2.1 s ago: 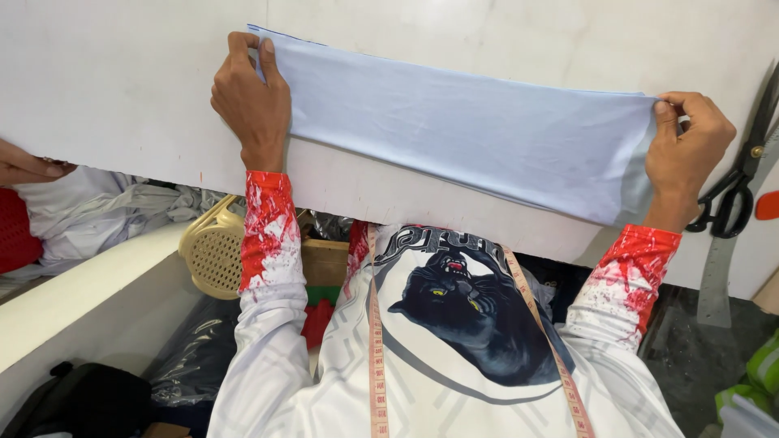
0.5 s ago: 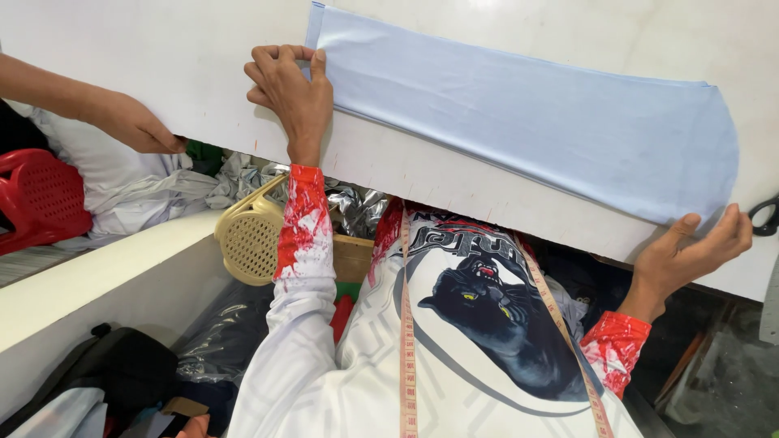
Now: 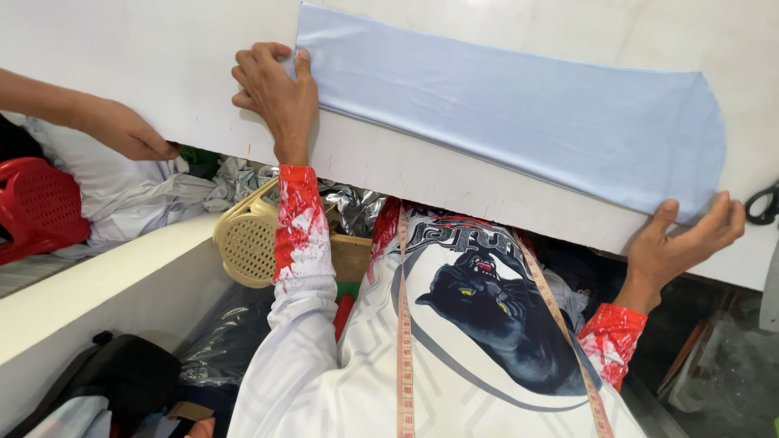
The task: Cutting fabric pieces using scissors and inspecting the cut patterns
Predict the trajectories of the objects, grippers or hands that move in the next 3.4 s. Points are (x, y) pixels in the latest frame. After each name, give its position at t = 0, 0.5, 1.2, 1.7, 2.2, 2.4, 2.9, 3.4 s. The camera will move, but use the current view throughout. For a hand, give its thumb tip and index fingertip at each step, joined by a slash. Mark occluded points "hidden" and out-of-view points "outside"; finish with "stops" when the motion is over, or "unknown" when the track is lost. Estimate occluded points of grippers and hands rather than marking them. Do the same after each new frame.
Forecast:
light blue fabric sleeve piece: (517, 112) (697, 145) stops
light blue fabric sleeve piece: hidden hidden hidden hidden outside outside (623, 270) (597, 242)
left hand: (304, 54)/(285, 53) (345, 61)/(315, 60) (506, 132)/(488, 114) (582, 186)/(582, 169) (628, 195)/(637, 179) (725, 256)/(720, 227) (629, 247)/(625, 252) (576, 232)/(552, 239)
right hand: (676, 204)/(724, 193) (686, 208)/(736, 185) outside unknown

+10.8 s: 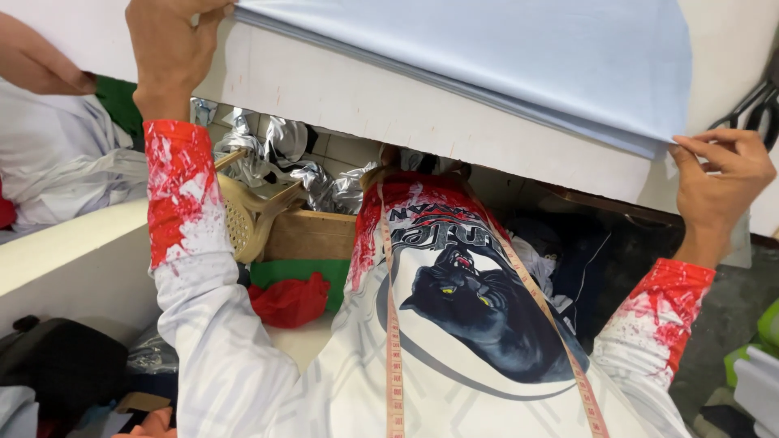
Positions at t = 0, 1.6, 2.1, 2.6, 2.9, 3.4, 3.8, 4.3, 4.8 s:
light blue fabric sleeve piece: (499, 51) (555, 33) stops
light blue sleeve piece with blue edge: hidden hidden hidden hidden outside outside outside (734, 342) (669, 260)
right hand: (668, 136)/(682, 130) outside unknown

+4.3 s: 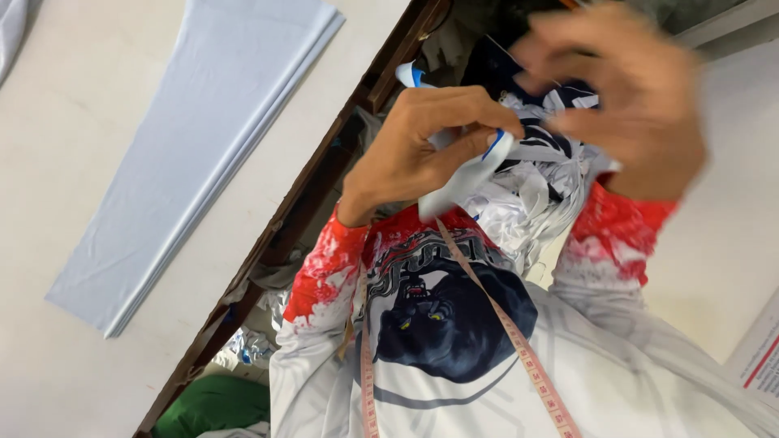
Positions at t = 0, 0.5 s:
light blue sleeve piece with blue edge: (463, 164) (375, 168)
left hand: (499, 133)/(521, 129) (314, 158)/(331, 145)
right hand: (552, 155)/(555, 81) (413, 165)/(426, 141)

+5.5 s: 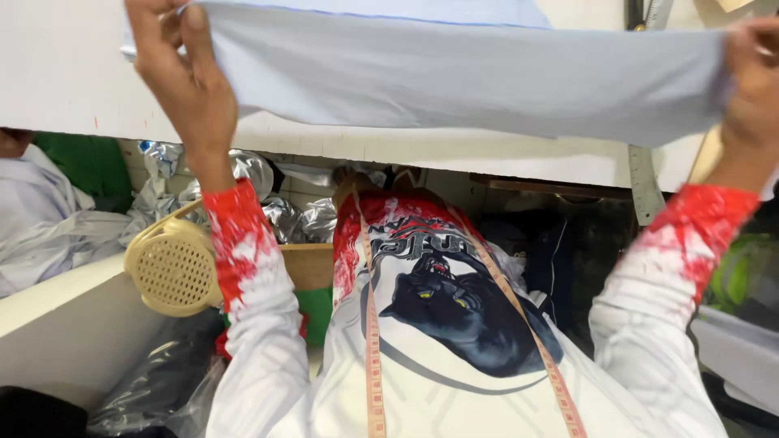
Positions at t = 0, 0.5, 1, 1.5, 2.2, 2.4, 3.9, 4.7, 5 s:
light blue sleeve piece with blue edge: (456, 75) (403, 88) (400, 96) (397, 75) (425, 90) (428, 92) (497, 127) stops
left hand: (190, 6)/outside (189, 10)/(186, 24) (191, 1)/(183, 34) (209, 66)/(165, 11) (212, 86)/(175, 46) (206, 87)/(168, 36) (437, 135)/(446, 116) (577, 274)/(587, 271) (659, 270)/(666, 264)
right hand: (734, 27)/(745, 23) (583, 30)/(588, 30) (569, 43)/(572, 42) (624, 121)/(623, 118) (602, 156)/(600, 169) (611, 164)/(608, 172) (676, 224)/(694, 218) outside outside

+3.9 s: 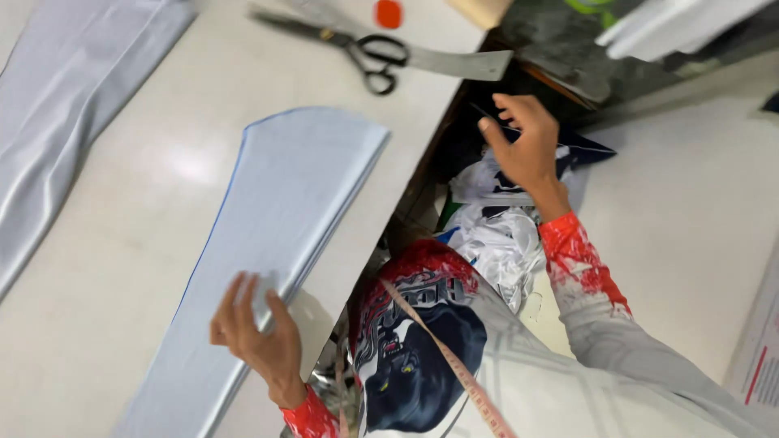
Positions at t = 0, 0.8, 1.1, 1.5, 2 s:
light blue fabric sleeve piece: hidden outside (750, 15) (589, 87) (530, 170)
left hand: (266, 287)/(252, 275) (466, 236)/(471, 225) (501, 180)/(504, 165) (596, 115)/(589, 131) (499, 263)/(488, 282)
right hand: (486, 118)/(493, 98) outside outside (625, 214)/(543, 207) (592, 114)/(557, 102)

